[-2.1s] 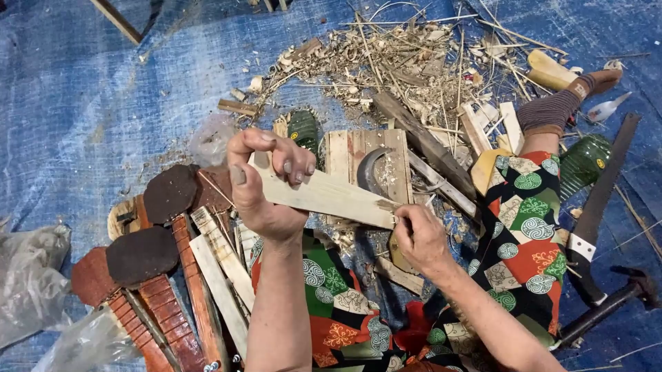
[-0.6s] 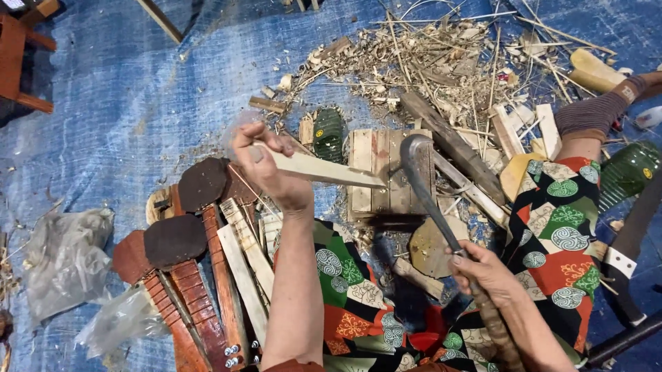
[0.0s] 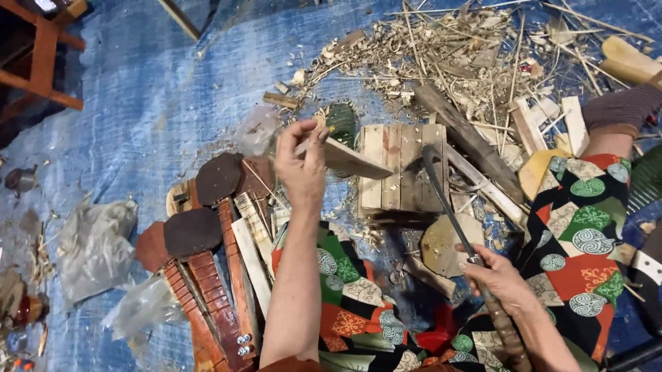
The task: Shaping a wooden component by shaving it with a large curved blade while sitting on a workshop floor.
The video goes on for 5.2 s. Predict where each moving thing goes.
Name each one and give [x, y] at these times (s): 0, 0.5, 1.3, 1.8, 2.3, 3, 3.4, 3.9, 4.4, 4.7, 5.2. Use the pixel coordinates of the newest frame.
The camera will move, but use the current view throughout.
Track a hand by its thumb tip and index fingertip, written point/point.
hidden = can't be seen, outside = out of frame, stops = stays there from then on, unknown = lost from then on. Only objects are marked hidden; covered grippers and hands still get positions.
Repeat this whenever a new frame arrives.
pale tapered wooden plank: [343, 158] [341, 168] [335, 180] [341, 176] [352, 176] [354, 169] [358, 166] [349, 170] [340, 179] [332, 181] [335, 168]
long-handled curved blade: [475, 258] [456, 260] [400, 247] [420, 253] [418, 256] [427, 249] [432, 249] [401, 253] [383, 255] [398, 243] [419, 246]
left hand: [318, 133]/[312, 122] [295, 148]/[300, 153] [268, 169]/[288, 180] [287, 164]/[309, 164] [297, 162]/[318, 160] [337, 170]/[338, 135] [353, 156]/[346, 135] [315, 163]/[325, 161] [283, 175]/[302, 192] [274, 172]/[291, 184] [313, 141]/[287, 124]
right hand: [462, 269]/[456, 248] [457, 271]/[451, 248] [393, 255]/[395, 249] [408, 262]/[411, 256] [402, 265]/[406, 260] [417, 265]/[414, 254] [420, 264]/[420, 252] [390, 269]/[395, 263] [372, 267]/[374, 261] [391, 258]/[388, 248] [410, 258]/[407, 244]

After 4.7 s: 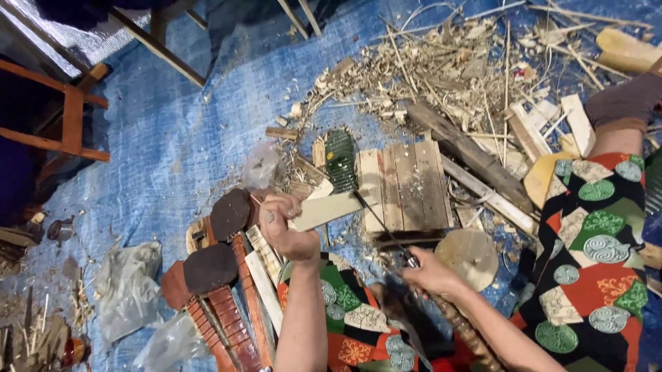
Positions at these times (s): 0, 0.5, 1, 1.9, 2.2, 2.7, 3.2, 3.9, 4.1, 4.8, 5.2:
pale tapered wooden plank: [328, 210] [330, 197] [355, 207] [331, 216] [331, 221] [329, 223] [330, 223] [329, 221] [330, 222] [330, 223] [322, 223]
long-handled curved blade: [411, 259] [430, 264] [422, 269] [401, 274] [411, 266] [406, 268] [408, 277] [416, 267] [414, 269] [467, 237] [492, 233]
left hand: [270, 209]/[288, 218] [304, 175]/[279, 160] [338, 189]/[307, 171] [299, 211]/[279, 183] [302, 214]/[280, 190] [299, 216]/[277, 193] [300, 218]/[280, 196] [294, 220]/[274, 197] [299, 219]/[277, 196] [297, 217]/[279, 195] [290, 215]/[271, 195]
right hand: [404, 275]/[401, 265] [422, 275]/[418, 260] [409, 278]/[411, 270] [393, 288]/[393, 278] [405, 277]/[403, 270] [404, 279]/[403, 274] [405, 291]/[404, 285] [409, 280]/[413, 275] [408, 280]/[411, 277] [452, 242]/[464, 231] [439, 213]/[451, 196]

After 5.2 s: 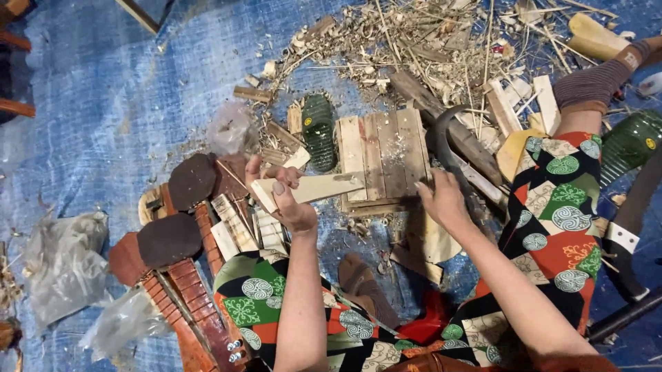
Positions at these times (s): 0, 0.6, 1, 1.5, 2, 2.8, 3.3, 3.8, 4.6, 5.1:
pale tapered wooden plank: [310, 189] [304, 189] [305, 193] [306, 194] [320, 184] [322, 183] [332, 165] [325, 157] [314, 173] [311, 175]
long-handled curved blade: [478, 212] [478, 212] [478, 212] [478, 212] [478, 212] [474, 230] [454, 234] [409, 243] [397, 252] [396, 242]
left hand: [277, 179]/[254, 157] [263, 182]/[246, 163] [263, 190]/[245, 165] [276, 187]/[257, 162] [294, 174]/[271, 151] [287, 180]/[272, 152] [294, 156]/[279, 133] [295, 148]/[280, 124] [280, 165]/[260, 139] [270, 170]/[253, 145]
right hand: [420, 187]/[431, 171] [419, 152]/[428, 165] [417, 165]/[420, 176] [418, 183]/[427, 167] [505, 224]/[506, 215] [481, 246]/[466, 242] [453, 266]/[443, 247] [404, 271]/[409, 260] [395, 276]/[403, 272] [395, 268]/[399, 258]

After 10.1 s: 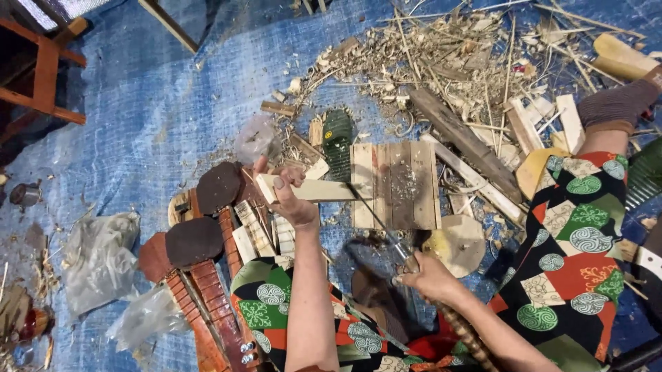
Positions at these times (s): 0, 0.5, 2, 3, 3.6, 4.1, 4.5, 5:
pale tapered wooden plank: [316, 190] [320, 190] [305, 193] [308, 194] [283, 201] [272, 201] [272, 197] [304, 180]
long-handled curved blade: [408, 260] [407, 252] [407, 262] [410, 255] [409, 266] [422, 267] [420, 279] [437, 268]
left hand: [277, 177]/[263, 158] [286, 177]/[272, 157] [253, 181]/[250, 168] [261, 180]/[248, 162] [210, 200]/[193, 173] [200, 191]/[165, 149] [204, 174]/[167, 133] [238, 150]/[206, 109]
right hand: [402, 279]/[412, 276] [405, 275]/[412, 274] [401, 279]/[409, 274] [407, 279]/[415, 276] [405, 292]/[409, 282] [417, 294]/[428, 262] [416, 310]/[427, 306] [433, 301]/[436, 285]

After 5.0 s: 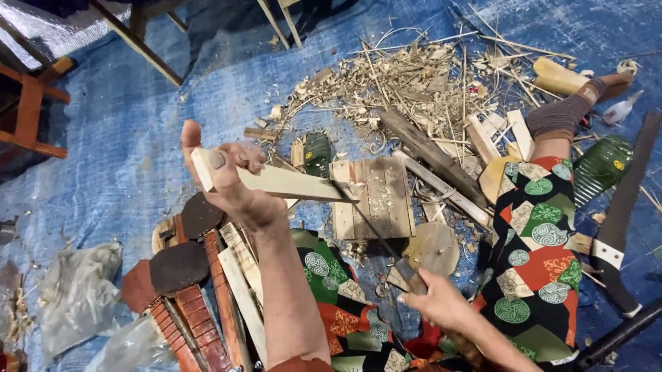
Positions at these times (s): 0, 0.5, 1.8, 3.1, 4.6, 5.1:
pale tapered wooden plank: [279, 182] [279, 187] [295, 177] [513, 209] [421, 172] [442, 187]
long-handled curved blade: [408, 272] [418, 270] [438, 252] [463, 282] [510, 275] [525, 281]
left hand: [221, 154]/[191, 122] [234, 153]/[194, 126] [176, 159]/[185, 119] [485, 225]/[499, 170] [423, 188]/[408, 155] [447, 215]/[437, 171]
right hand: [405, 302]/[407, 288] [414, 298]/[420, 293] [445, 236]/[444, 225] [500, 219]/[474, 220] [498, 277]/[502, 251] [524, 276]/[508, 260]

